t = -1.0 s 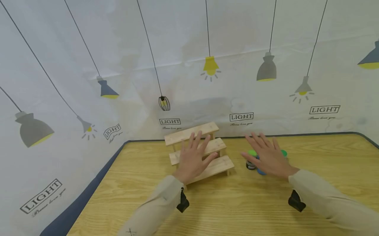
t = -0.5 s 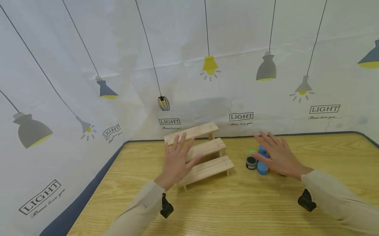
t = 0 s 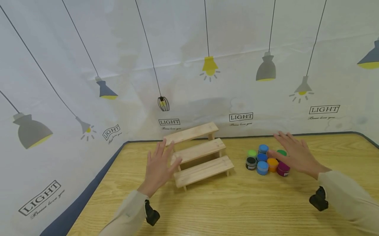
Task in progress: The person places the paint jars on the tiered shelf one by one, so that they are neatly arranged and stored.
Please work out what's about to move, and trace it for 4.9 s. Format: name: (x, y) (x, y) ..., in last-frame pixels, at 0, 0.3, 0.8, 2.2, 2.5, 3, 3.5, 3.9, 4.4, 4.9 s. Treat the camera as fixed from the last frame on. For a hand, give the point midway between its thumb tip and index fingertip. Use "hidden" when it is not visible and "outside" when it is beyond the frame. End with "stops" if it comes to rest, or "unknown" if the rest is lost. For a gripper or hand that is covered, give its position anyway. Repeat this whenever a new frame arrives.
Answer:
green paint jar: (282, 154) (282, 154) (282, 154) (282, 155) (282, 155) (282, 155) (283, 153) (284, 146) (268, 147) (242, 150)
left hand: (179, 148) (170, 152) (169, 160) (181, 170) stops
right hand: (269, 141) (275, 140) (279, 145) (273, 150) (273, 150) (274, 151) (275, 149) (277, 143) (262, 143) (237, 147)

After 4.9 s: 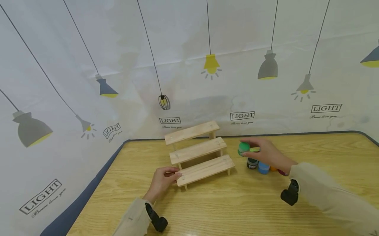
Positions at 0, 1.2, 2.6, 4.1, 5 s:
green paint jar: (244, 149) (187, 138) (176, 134) stops
right hand: (239, 146) (185, 136) (176, 133) (201, 135) (256, 142)

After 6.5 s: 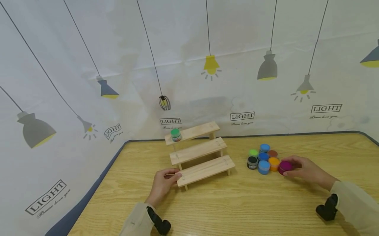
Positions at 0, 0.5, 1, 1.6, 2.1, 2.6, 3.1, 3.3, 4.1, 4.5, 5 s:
purple paint jar: (285, 168) (287, 166) (285, 160) (255, 153) (229, 148) (207, 137) (196, 131) (194, 129) (191, 130) stops
right hand: (278, 164) (280, 163) (278, 157) (250, 150) (225, 146) (206, 136) (195, 129) (192, 128) stops

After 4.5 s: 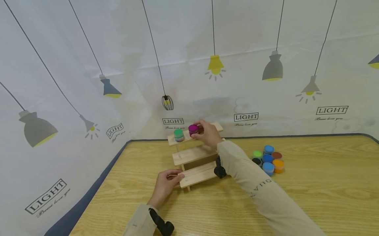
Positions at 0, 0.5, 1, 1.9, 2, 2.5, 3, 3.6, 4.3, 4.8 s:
right hand: (193, 129) (194, 130) (196, 129) (219, 137) (224, 138) (248, 141) (269, 149) (273, 157) (273, 161) (273, 162)

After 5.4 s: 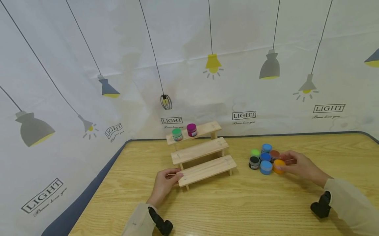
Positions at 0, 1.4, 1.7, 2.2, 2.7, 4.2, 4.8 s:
orange paint jar: (279, 166) (281, 159) (273, 155) (255, 141) (236, 131) (208, 126) (208, 126)
right hand: (274, 160) (275, 155) (268, 150) (250, 138) (231, 129) (206, 123) (206, 124)

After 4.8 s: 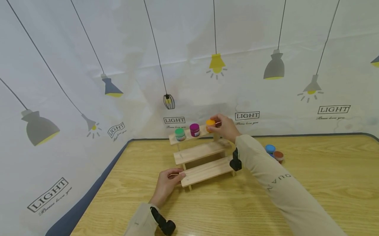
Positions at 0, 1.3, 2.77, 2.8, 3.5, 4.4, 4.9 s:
brown paint jar: (278, 157) (278, 157) (278, 157) (278, 157) (278, 156) (282, 160) (283, 164)
right hand: (209, 124) (222, 123) (275, 148) (275, 149) (271, 152) (274, 158) (275, 160)

